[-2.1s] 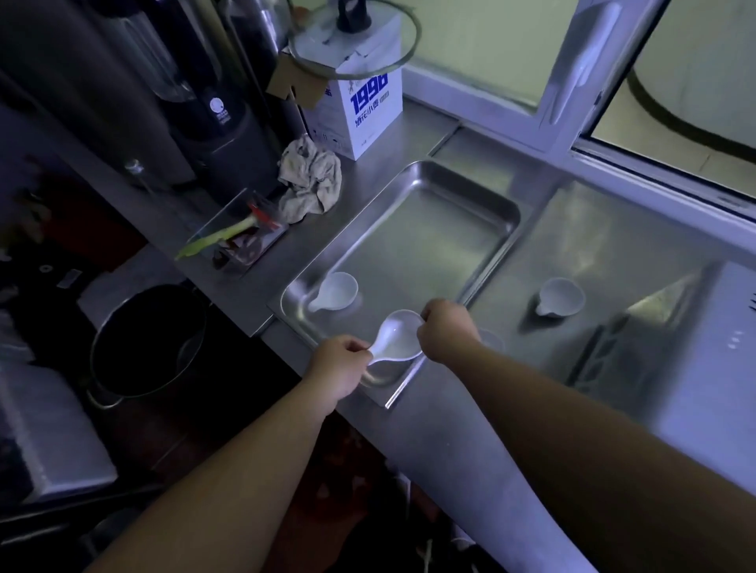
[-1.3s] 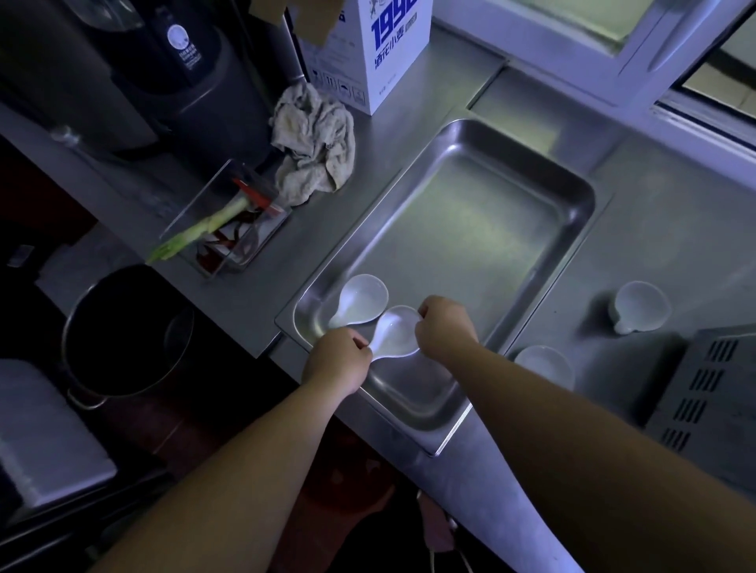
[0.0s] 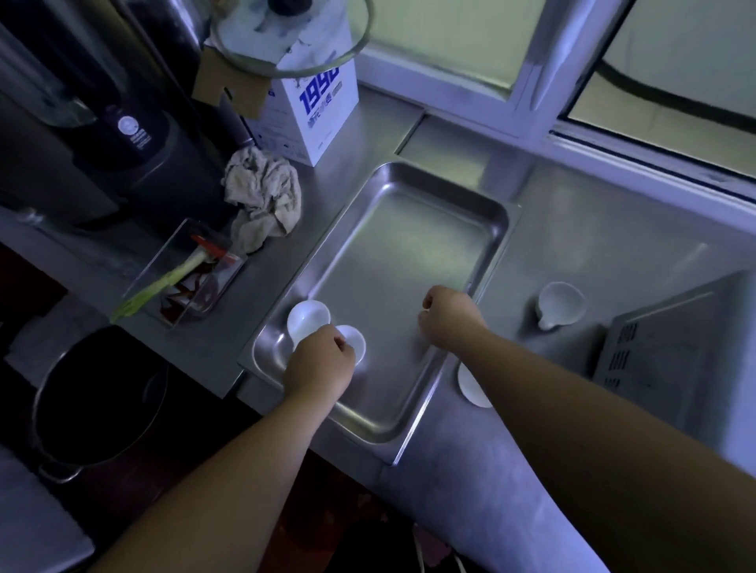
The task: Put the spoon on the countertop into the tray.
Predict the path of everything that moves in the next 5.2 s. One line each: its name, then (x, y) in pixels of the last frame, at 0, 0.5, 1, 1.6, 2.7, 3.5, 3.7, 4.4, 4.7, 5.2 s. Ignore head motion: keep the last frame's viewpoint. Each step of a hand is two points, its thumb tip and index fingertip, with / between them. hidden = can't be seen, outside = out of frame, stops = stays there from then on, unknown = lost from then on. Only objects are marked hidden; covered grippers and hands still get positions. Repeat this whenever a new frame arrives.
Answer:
white ceramic spoon: (560, 305) (560, 305) (542, 318) (541, 308) (473, 306) (387, 384) (382, 382) (387, 378) stops
small round white dish: (474, 385) (474, 385) (474, 385) (474, 385) (474, 385) (474, 385) (474, 385) (474, 385) (474, 385) (491, 380)
left hand: (333, 343)/(335, 356) (440, 315)/(445, 315) (516, 305)/(517, 298) (549, 322)/(543, 330) (457, 335)/(456, 323) (355, 417)/(360, 410) (344, 412)/(342, 408) (353, 395)/(352, 395) (401, 354)/(406, 350) (476, 368)/(482, 355)
right hand: (431, 312)/(429, 306) (531, 298)/(525, 293) (570, 296)/(571, 279) (573, 295)/(577, 285) (512, 286)/(498, 279) (413, 363)/(404, 353) (410, 362)/(402, 355) (420, 353)/(412, 343) (470, 344)/(458, 335) (525, 382)/(526, 364)

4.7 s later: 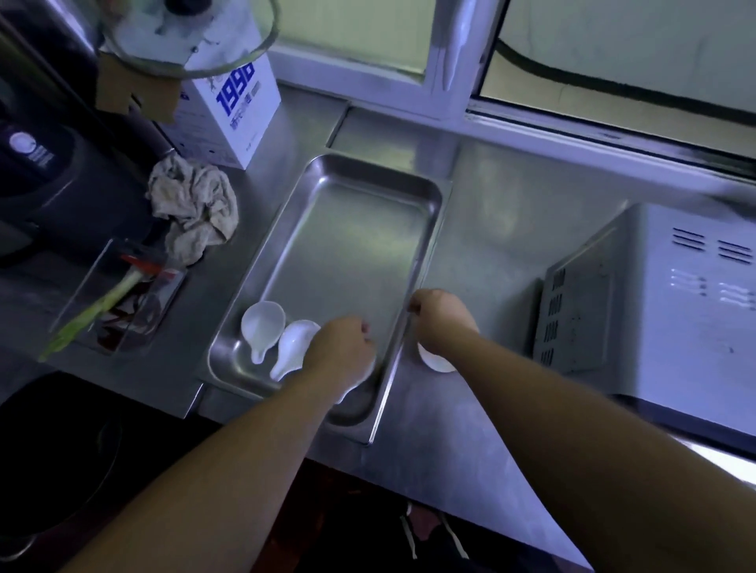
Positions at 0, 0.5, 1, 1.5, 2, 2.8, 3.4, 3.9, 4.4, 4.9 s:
small round white dish: (436, 357) (448, 346) (445, 346) (458, 347) (410, 312) (356, 308) stops
left hand: (359, 334)/(364, 331) (432, 336)/(436, 323) (430, 352)/(423, 335) (432, 345)/(436, 340) (377, 314)/(384, 310) (323, 315)/(332, 314) (335, 305)/(336, 298) (412, 347)/(410, 344) (554, 480)/(542, 450) outside
right hand: (423, 314)/(411, 308) (479, 341)/(478, 325) (473, 355)/(471, 355) (492, 352)/(486, 354) (446, 312)/(437, 311) (383, 305)/(382, 295) (378, 294)/(381, 285) (444, 357)/(450, 347) (593, 487)/(594, 457) outside

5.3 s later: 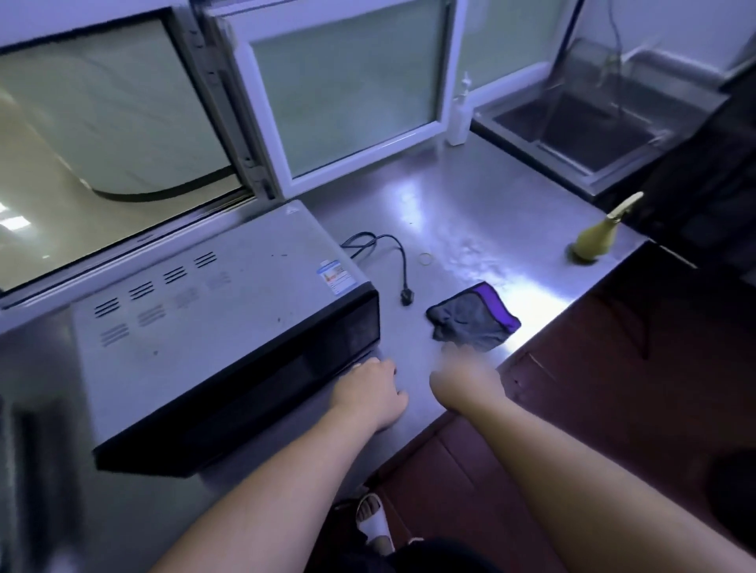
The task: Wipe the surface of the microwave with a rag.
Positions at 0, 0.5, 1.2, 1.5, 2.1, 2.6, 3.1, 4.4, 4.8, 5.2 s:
gray and purple rag: (472, 318) (472, 318) (469, 321) (467, 326) (456, 334) (415, 297) (360, 270) (325, 287) (300, 252) (315, 283)
left hand: (402, 386)/(394, 366) (435, 347)/(427, 337) (448, 342)/(435, 341) (446, 349)/(435, 346) (423, 335)/(411, 331) (374, 352)/(367, 343) (293, 402)/(294, 388) (115, 383)/(84, 379) (112, 390)/(71, 390) (128, 379)/(87, 379)
right hand: (440, 369)/(446, 354) (474, 333)/(481, 324) (457, 344)/(451, 315) (467, 340)/(457, 322) (461, 319)/(459, 315) (422, 270)/(416, 272) (359, 260)/(358, 255) (319, 290)/(312, 280) (287, 249)/(284, 245) (311, 288)/(290, 282)

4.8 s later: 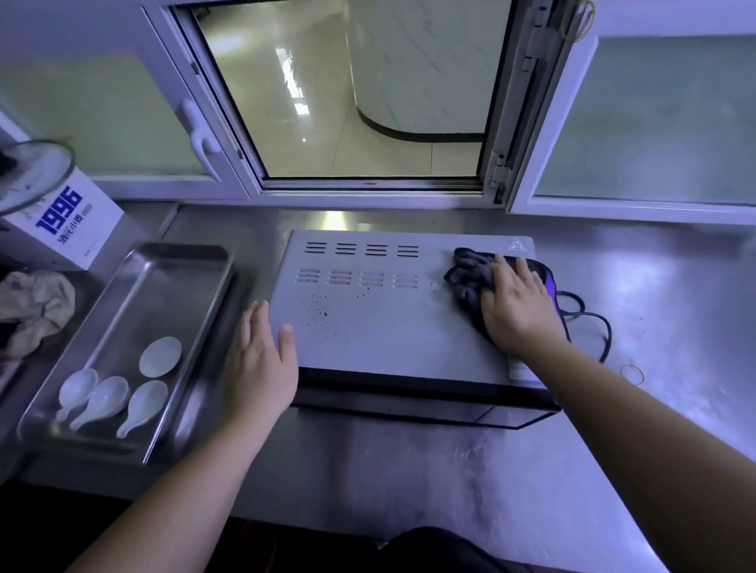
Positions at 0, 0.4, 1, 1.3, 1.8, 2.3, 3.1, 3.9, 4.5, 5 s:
gray and purple rag: (496, 289) (495, 333) (428, 307) (453, 347) (482, 268) (443, 336) (402, 268) (371, 269) (311, 339) (312, 266)
left hand: (283, 328)/(261, 306) (297, 328)/(274, 304) (305, 327)/(288, 296) (308, 309)/(300, 280) (289, 304)/(286, 277) (301, 301)/(297, 277) (288, 317)/(284, 293) (265, 312)/(266, 288) (251, 302)/(256, 285) (227, 301)/(236, 285)
right hand: (490, 292)/(488, 282) (490, 354)/(470, 327) (405, 322)/(404, 295) (444, 371)/(432, 340) (457, 269)/(466, 244) (428, 356)/(420, 328) (378, 272)/(382, 247) (349, 273)/(355, 248) (282, 359)/(293, 319) (288, 273)/(294, 248)

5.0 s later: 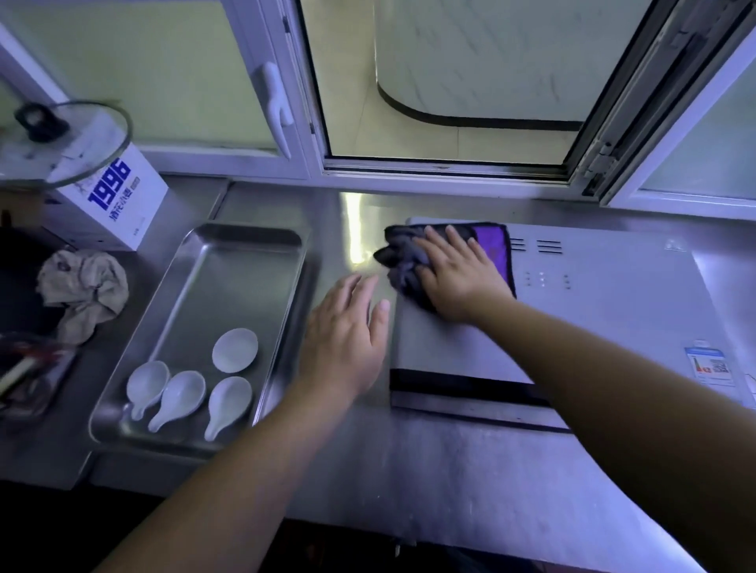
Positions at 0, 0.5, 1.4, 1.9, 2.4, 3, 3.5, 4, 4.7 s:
gray and purple rag: (445, 260) (435, 308) (642, 287) (616, 334) (665, 305) (685, 391) (638, 469) (709, 444) (608, 456)
left hand: (379, 300)/(370, 280) (367, 296)/(355, 278) (489, 315)/(472, 286) (529, 317)/(497, 290) (540, 328)/(512, 298) (536, 325)/(514, 291) (520, 334)/(514, 297) (522, 338)/(512, 297) (526, 343)/(515, 295)
right hand: (421, 267)/(419, 238) (395, 326)/(389, 291) (610, 282)/(618, 255) (597, 359)/(579, 313) (648, 307)/(639, 275) (659, 397)/(653, 382) (664, 455)/(658, 450) (729, 447)/(750, 449) (647, 463)/(628, 454)

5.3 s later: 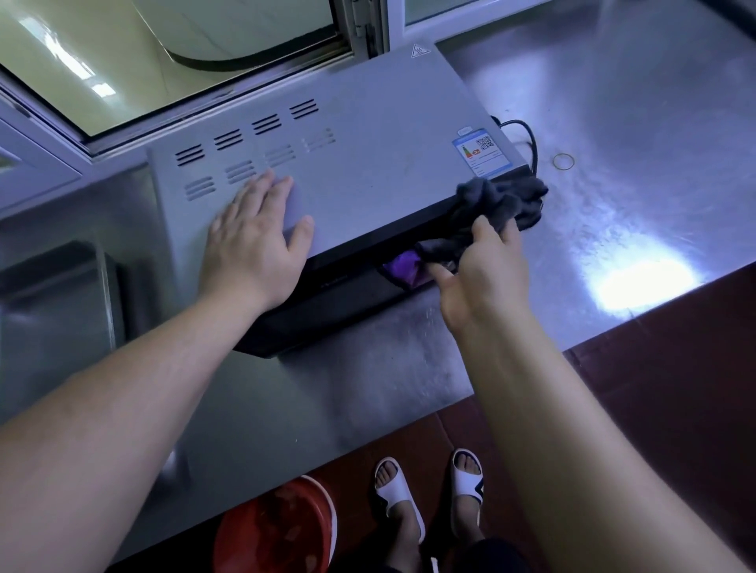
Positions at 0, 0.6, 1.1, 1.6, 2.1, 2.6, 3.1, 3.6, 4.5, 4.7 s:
gray and purple rag: (475, 222) (479, 244) (423, 269) (440, 229) (417, 279) (342, 300) (442, 258) (305, 306) (256, 319) (239, 338)
left hand: (304, 216)/(281, 176) (304, 217)/(281, 175) (304, 217)/(281, 176) (304, 214)/(282, 176) (304, 211)/(281, 176) (303, 210)/(281, 175) (303, 209)/(283, 175) (297, 209)/(283, 175) (246, 233)/(260, 200) (245, 235)/(260, 201)
right hand: (473, 232)/(480, 197) (482, 244)/(495, 224) (421, 264)/(411, 259) (427, 238)/(426, 221) (401, 293)/(415, 271) (331, 324)/(348, 295) (441, 267)/(459, 240) (307, 337)/(308, 315) (256, 353)/(261, 320) (251, 357)/(238, 339)

